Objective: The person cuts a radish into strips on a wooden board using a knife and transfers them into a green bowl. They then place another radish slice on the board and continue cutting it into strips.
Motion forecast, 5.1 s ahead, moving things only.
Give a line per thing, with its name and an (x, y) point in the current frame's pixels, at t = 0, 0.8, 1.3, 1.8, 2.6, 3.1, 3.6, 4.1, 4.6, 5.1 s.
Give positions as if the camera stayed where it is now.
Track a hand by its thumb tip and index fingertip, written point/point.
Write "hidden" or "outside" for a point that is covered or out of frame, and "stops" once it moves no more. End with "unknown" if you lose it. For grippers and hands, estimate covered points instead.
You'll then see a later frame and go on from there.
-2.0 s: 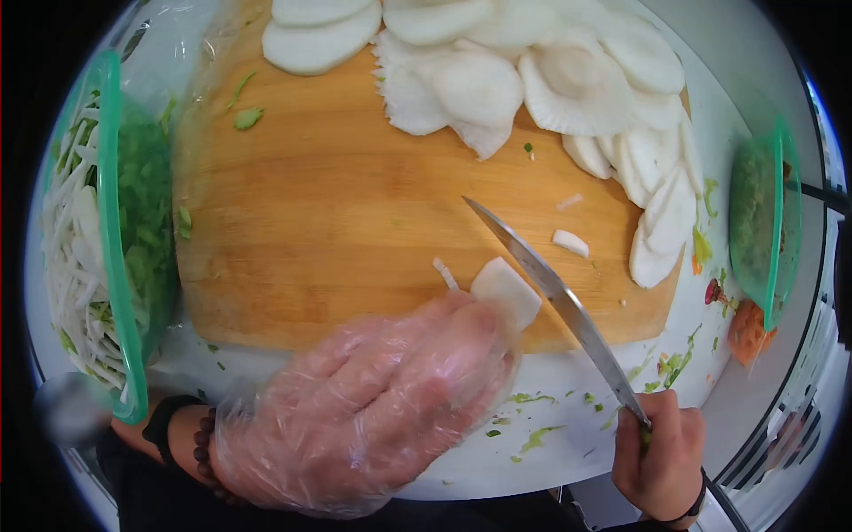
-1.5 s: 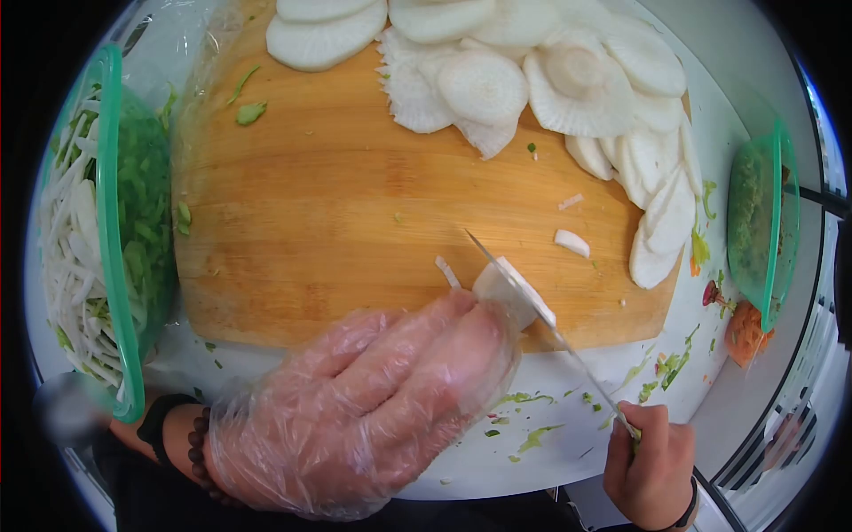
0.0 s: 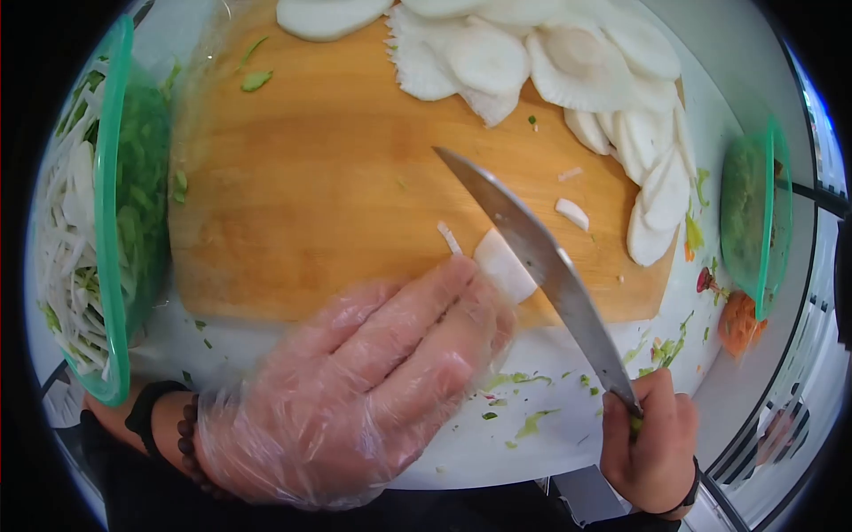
kitchen knife with green handle: (556, 279) (565, 265) (535, 284) (548, 284) (566, 263) (538, 269) (556, 269) (559, 257) (559, 270) (584, 250)
left hand: (414, 389)/(479, 324) (412, 382)/(480, 318) (413, 390)/(486, 323) (412, 380)/(481, 315) (405, 376)/(473, 318) (412, 387)/(474, 331) (405, 387)/(468, 328) stops
right hand: (609, 404)/(619, 406) (607, 395)/(616, 396) (587, 397)/(596, 396) (595, 406)/(603, 408) (584, 401)/(606, 395) (568, 386)/(593, 382) (570, 398)/(594, 397) (572, 390)/(597, 394) (572, 392)/(596, 395) (584, 384)/(610, 390)

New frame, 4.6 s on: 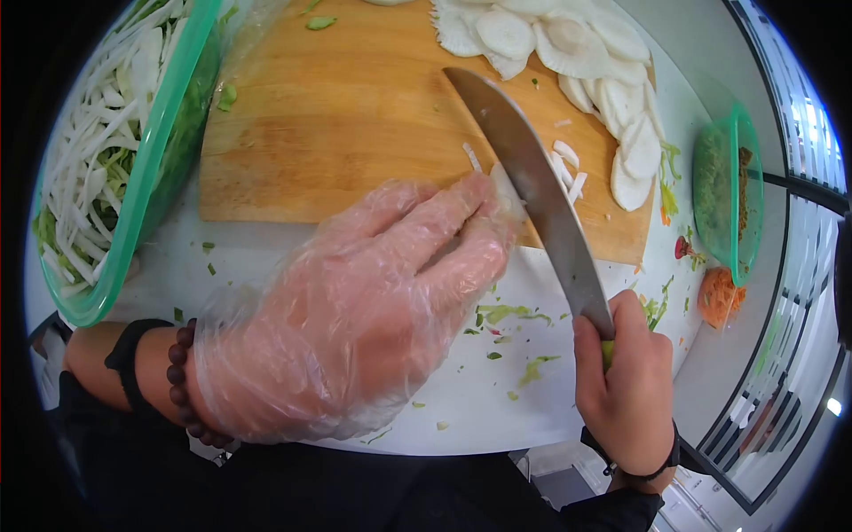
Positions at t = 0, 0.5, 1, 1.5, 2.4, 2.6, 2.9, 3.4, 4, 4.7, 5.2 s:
kitchen knife with green handle: (554, 213) (575, 192) (549, 221) (553, 205) (549, 196) (539, 217) (544, 222) (538, 226) (522, 208) (584, 248) (624, 303)
bunch of short radish strips: (568, 173) (568, 173) (568, 173) (568, 173) (568, 173) (568, 173) (568, 173) (568, 173) (568, 173) (568, 173) (618, 213)
left hand: (417, 299)/(482, 246) (417, 302)/(481, 243) (417, 302)/(490, 235) (418, 298)/(494, 232) (422, 304)/(500, 240) (418, 311)/(480, 253) (418, 308)/(479, 251) (406, 319)/(480, 256) (408, 322)/(471, 258) (465, 389)/(566, 349) (606, 364)/(638, 251)
right hand: (573, 328)/(596, 327) (584, 316)/(610, 318) (564, 341)/(589, 339) (568, 324)/(594, 322) (566, 310)/(596, 311) (561, 326)/(590, 331) (565, 333)/(590, 340) (561, 337)/(587, 342) (553, 325)/(580, 327) (612, 326)/(637, 320) (636, 335)/(653, 342)

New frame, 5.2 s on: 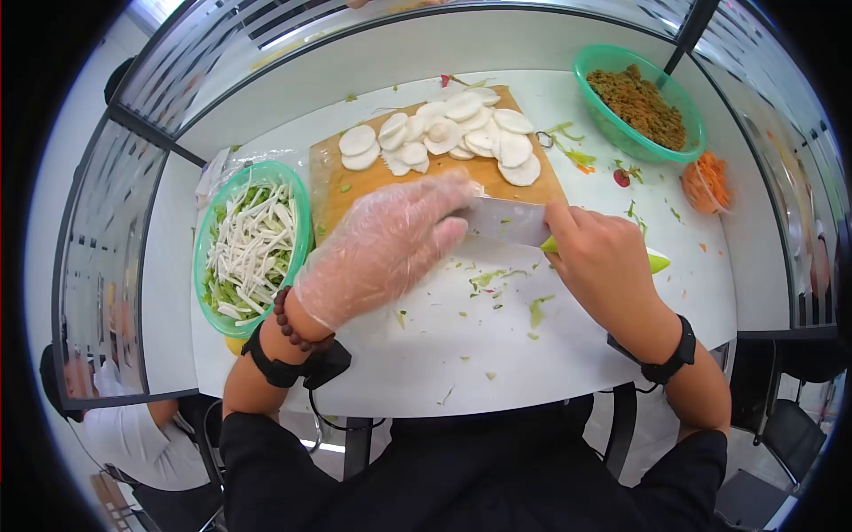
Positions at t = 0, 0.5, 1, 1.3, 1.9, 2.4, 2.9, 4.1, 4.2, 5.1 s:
kitchen knife with green handle: (522, 223) (559, 212) (494, 266) (383, 257) (466, 216) (549, 128) (530, 139) (529, 142) (524, 144) (479, 220)
bunch of short radish strips: (474, 189) (465, 202) (458, 202) hidden hidden hidden hidden hidden hidden hidden
round white radish slice: (357, 140) (357, 140) (357, 140) (357, 140) hidden hidden (357, 137) (465, 210) (465, 210) (441, 209)
left hand: (460, 232)/(465, 194) (410, 226)/(402, 179) (473, 218)/(441, 168) (334, 200)/(319, 154) (355, 185)/(356, 152) (326, 105)/(316, 91) (367, 181)/(347, 140) (427, 178)/(411, 163) (446, 194)/(428, 163) (430, 280)/(444, 220)
right hand: (560, 238)/(562, 231) (585, 252)/(591, 264) (506, 296)/(524, 307) (402, 282)/(415, 289) (513, 244)/(519, 209) (585, 181)/(611, 210) (570, 195)/(601, 221) (571, 206)/(600, 216) (568, 206)/(594, 198) (548, 253)/(543, 231)

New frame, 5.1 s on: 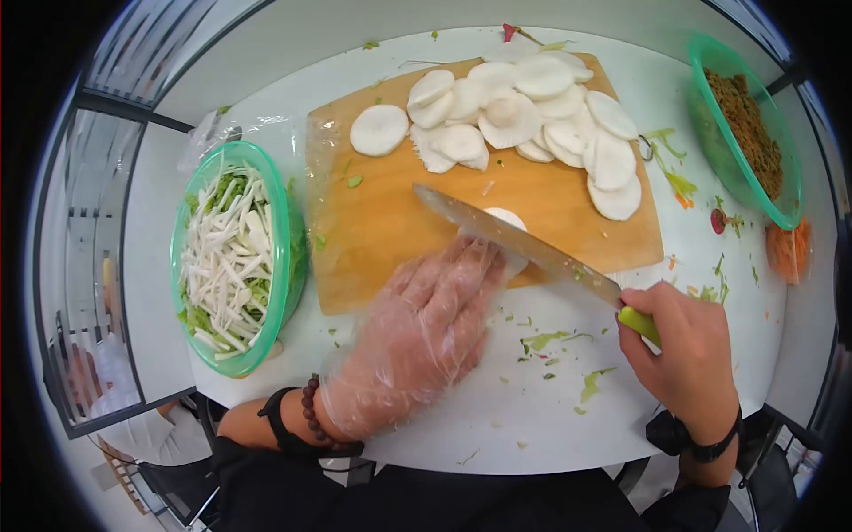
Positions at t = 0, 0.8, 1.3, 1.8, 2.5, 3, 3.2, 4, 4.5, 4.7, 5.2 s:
kitchen knife with green handle: (546, 258) (571, 283) (563, 246) (569, 279) (547, 261) (542, 270) (547, 232) (540, 242) (532, 250) (551, 211) (549, 256)
round white radish slice: (495, 241) (501, 248) (505, 251) (506, 255) (502, 248) stops
left hand: (466, 335)/(499, 262) (464, 326)/(495, 282) (476, 320)/(491, 279) (470, 332)/(494, 291) (466, 321)/(491, 289) (464, 325)/(491, 287) (463, 324)/(491, 285) (462, 336)/(492, 285) stops
right hand: (627, 326)/(634, 305) (653, 351)/(649, 312) (651, 320)/(640, 287) (658, 334)/(648, 300) (640, 325)/(632, 276) (635, 317)/(626, 283) (628, 315)/(623, 270) (622, 322)/(618, 281) (615, 320)/(611, 288) (620, 305)/(621, 279) (620, 339)/(623, 313)

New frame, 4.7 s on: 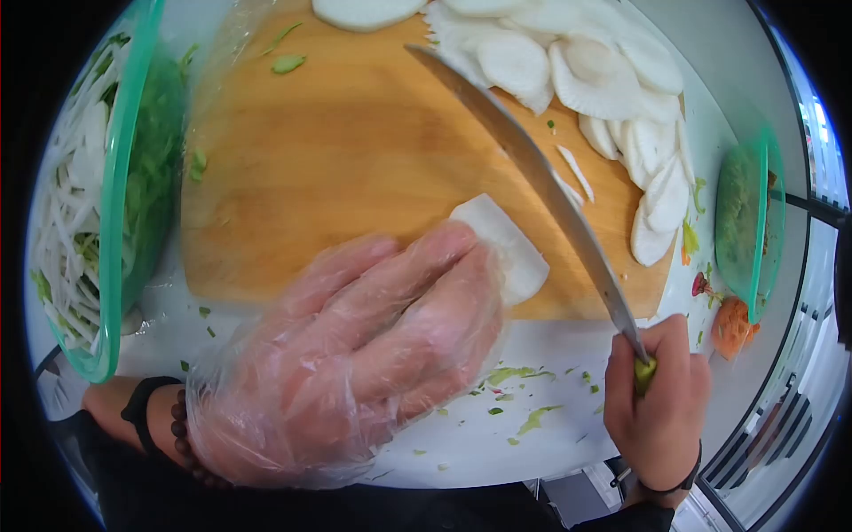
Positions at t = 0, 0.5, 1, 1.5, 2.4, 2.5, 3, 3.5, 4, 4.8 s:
kitchen knife with green handle: (562, 210) (533, 261) (543, 247) (539, 258) (520, 256) (514, 223) (517, 244) (524, 245) (523, 237) (516, 243)
round white radish slice: (498, 250) (499, 256) (498, 249) (495, 252) (488, 253) (495, 251) (488, 252) (487, 253) (482, 258) (478, 264)
left hand: (407, 354)/(475, 308) (408, 362)/(469, 309) (393, 365)/(471, 304) (403, 366)/(470, 310) (411, 367)/(474, 307) (412, 364)/(476, 306) (400, 364)/(467, 307) (390, 344)/(471, 302) (387, 369)/(463, 320) (386, 372)/(462, 317)
right hand: (604, 355)/(626, 336) (587, 387)/(609, 370) (587, 379)/(608, 370) (595, 387)/(612, 380) (572, 372)/(593, 364) (574, 352)/(594, 343) (564, 373)/(589, 371) (567, 380)/(590, 386) (557, 371)/(588, 375) (547, 381)/(579, 388)

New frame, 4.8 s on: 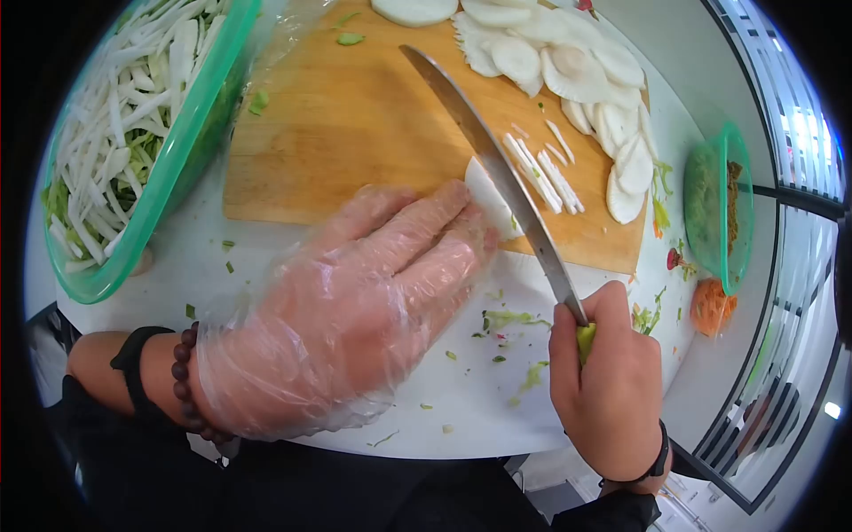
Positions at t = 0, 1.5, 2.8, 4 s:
kitchen knife with green handle: (516, 197) (510, 210) (514, 206) (497, 205)
round white radish slice: (491, 201) (482, 210) (482, 212) (479, 222)

